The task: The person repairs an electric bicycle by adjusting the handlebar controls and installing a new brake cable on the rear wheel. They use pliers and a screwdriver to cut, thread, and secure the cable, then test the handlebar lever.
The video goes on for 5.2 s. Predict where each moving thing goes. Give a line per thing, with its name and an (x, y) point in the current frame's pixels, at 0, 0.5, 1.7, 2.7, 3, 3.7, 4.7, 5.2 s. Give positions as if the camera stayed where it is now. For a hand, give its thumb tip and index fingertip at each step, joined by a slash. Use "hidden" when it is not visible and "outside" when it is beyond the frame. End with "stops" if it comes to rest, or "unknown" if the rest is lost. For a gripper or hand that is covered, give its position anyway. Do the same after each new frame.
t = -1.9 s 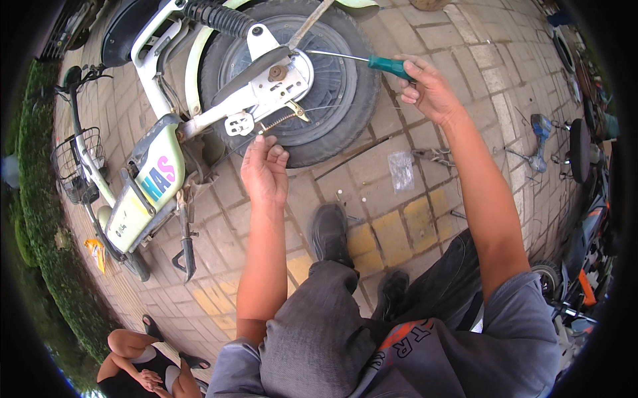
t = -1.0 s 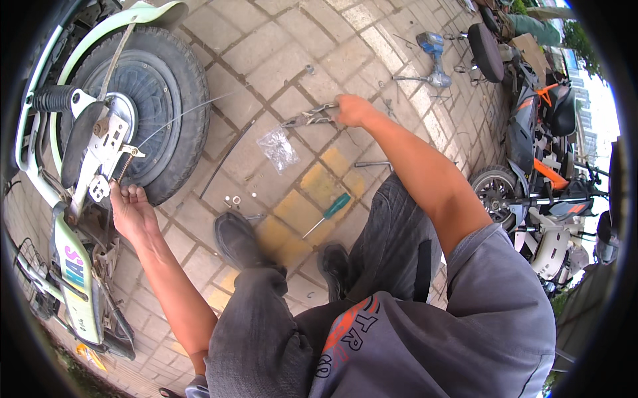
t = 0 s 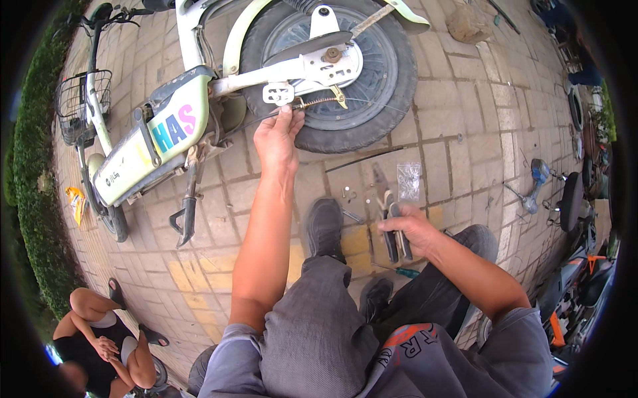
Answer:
grey-handled pliers: (389, 207) (328, 174) (315, 149) (315, 152) (314, 152) (316, 153) (311, 155) (316, 149)
right hand: (381, 223)/(382, 221) (328, 208)/(325, 204) (318, 184)/(322, 190) (314, 182)/(314, 180) (312, 183)/(317, 190) (314, 180)/(313, 181) (307, 184)/(312, 191) (313, 174)/(315, 183)

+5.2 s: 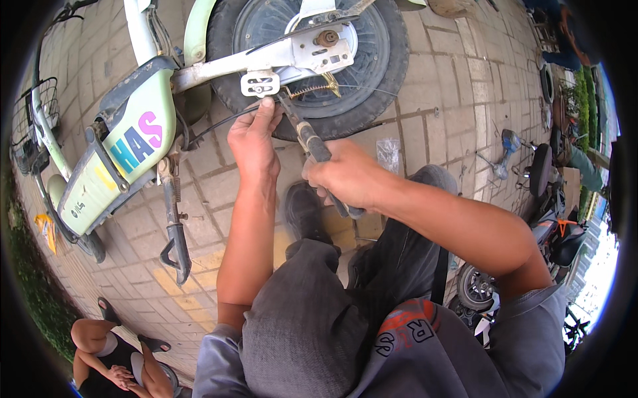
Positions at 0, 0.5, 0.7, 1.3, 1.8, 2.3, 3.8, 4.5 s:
grey-handled pliers: (312, 144) (324, 183) (371, 188) (389, 184) (389, 184) (389, 184) hidden hidden
left hand: (266, 99)/(271, 102) (256, 110)/(262, 113) (224, 116)/(228, 112) (352, 140)/(354, 146) (232, 98)/(238, 91) (229, 85)/(242, 78) unknown
right hand: (309, 171)/(312, 179) (337, 208)/(332, 197) (389, 203)/(388, 193) (388, 144)/(387, 140) (407, 151)/(409, 145) (407, 205)/(408, 191) (567, 255)/(534, 253) unknown

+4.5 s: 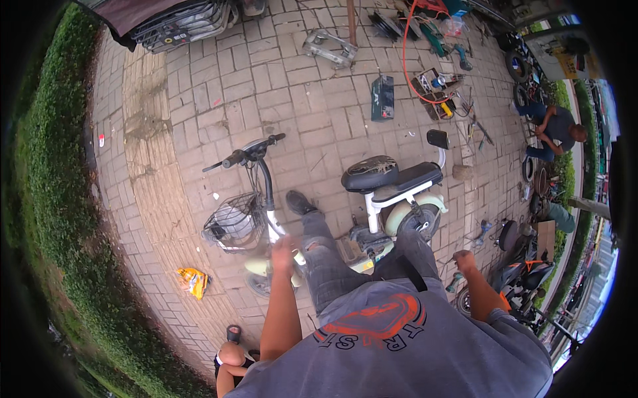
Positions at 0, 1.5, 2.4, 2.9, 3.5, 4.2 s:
left hand: (285, 235)/(288, 236) (229, 166)/(227, 170) (230, 167)/(226, 173) (215, 207)/(198, 186) (219, 188)/(204, 185) (207, 202)/(194, 187)
right hand: (452, 257)/(453, 259) (271, 144)/(272, 150) (275, 142)/(278, 148) (269, 144)/(269, 151) (264, 143)/(270, 150) (268, 141)/(266, 144)

